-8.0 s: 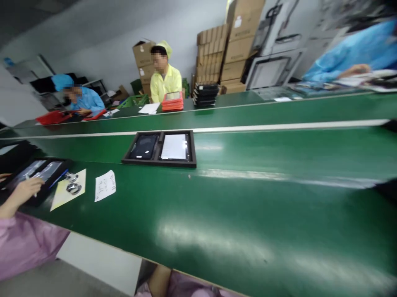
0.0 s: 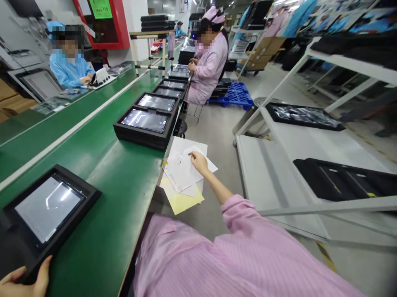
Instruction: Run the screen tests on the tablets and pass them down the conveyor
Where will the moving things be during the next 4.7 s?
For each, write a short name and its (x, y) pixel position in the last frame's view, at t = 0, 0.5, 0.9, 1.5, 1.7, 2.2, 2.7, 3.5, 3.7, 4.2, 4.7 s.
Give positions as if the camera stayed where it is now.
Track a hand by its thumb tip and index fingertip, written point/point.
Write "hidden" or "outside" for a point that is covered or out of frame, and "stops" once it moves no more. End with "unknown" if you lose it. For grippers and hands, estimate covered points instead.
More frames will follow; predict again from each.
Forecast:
black foam tray: hidden hidden (84, 240) (84, 240) (84, 240) (84, 240) (84, 240) outside outside outside (83, 288)
tablet with lit screen: hidden hidden (71, 242) (71, 242) (71, 242) (71, 242) (71, 242) (105, 236) (109, 233) (120, 226) (127, 222)
white pen: (182, 158) (186, 160) (210, 153) (213, 169) (202, 166) (199, 169) (199, 170) hidden hidden hidden hidden
right hand: (191, 157)/(186, 156) (185, 153)/(184, 153) (203, 153)/(200, 154) (201, 167)/(199, 173) (187, 172)/(194, 174) (188, 171)/(194, 174) (188, 172)/(195, 174) (176, 178)/(171, 176) (134, 201)/(126, 201) (94, 276)/(90, 269) (64, 250)/(71, 242)

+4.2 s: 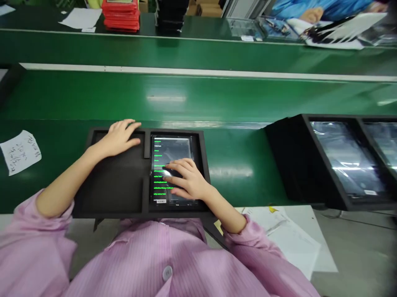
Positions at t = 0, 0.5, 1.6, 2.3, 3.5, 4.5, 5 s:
black foam tray: (146, 173) (147, 173) (147, 174) (146, 176) (139, 167) (144, 173) (144, 168)
tablet with lit screen: (174, 170) (176, 172) (175, 174) (174, 174) (159, 169) (170, 167) (170, 161)
left hand: (138, 141)/(139, 130) (136, 130)/(130, 130) (135, 133)/(130, 132) (134, 132)/(130, 132) (134, 130)/(129, 133) (133, 130)/(129, 131) (132, 129)/(129, 128)
right hand: (169, 191)/(164, 179) (184, 163)/(175, 155) (179, 144)/(176, 142) (189, 137)/(182, 142) (184, 125)/(189, 132) (145, 243)/(119, 250) (120, 236)/(123, 235)

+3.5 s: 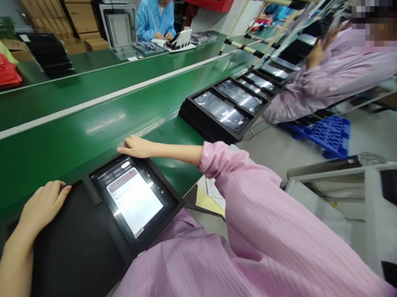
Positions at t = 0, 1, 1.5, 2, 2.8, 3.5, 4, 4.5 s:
black foam tray: (99, 219) (113, 216) (110, 209) (112, 212) (114, 225) (114, 225) (113, 223) (112, 221)
tablet with lit screen: (130, 198) (136, 191) (134, 187) (136, 189) (137, 196) (137, 196) (137, 195) (137, 193)
right hand: (115, 152)/(127, 152) outside outside outside (145, 180)/(139, 183) (151, 169)/(142, 167) (152, 169)/(139, 162) (131, 231)/(123, 220)

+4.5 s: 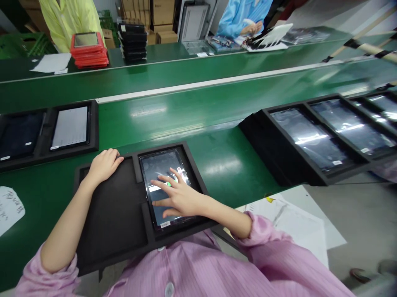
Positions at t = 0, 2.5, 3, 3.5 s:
black foam tray: (140, 200) (357, 138) (377, 131) (377, 131)
tablet with lit screen: (168, 186) outside outside hidden
black foam tray: (47, 133) (47, 133) (84, 128) (106, 162)
tablet with lit screen: (70, 127) (70, 127) (112, 122) (140, 142)
tablet with dark screen: (20, 135) hidden (61, 130) (70, 169)
left hand: (121, 157)/(118, 159) (151, 166)/(152, 154) (105, 148)/(103, 146) (145, 175)/(139, 173)
right hand: (161, 220)/(155, 206) outside unknown

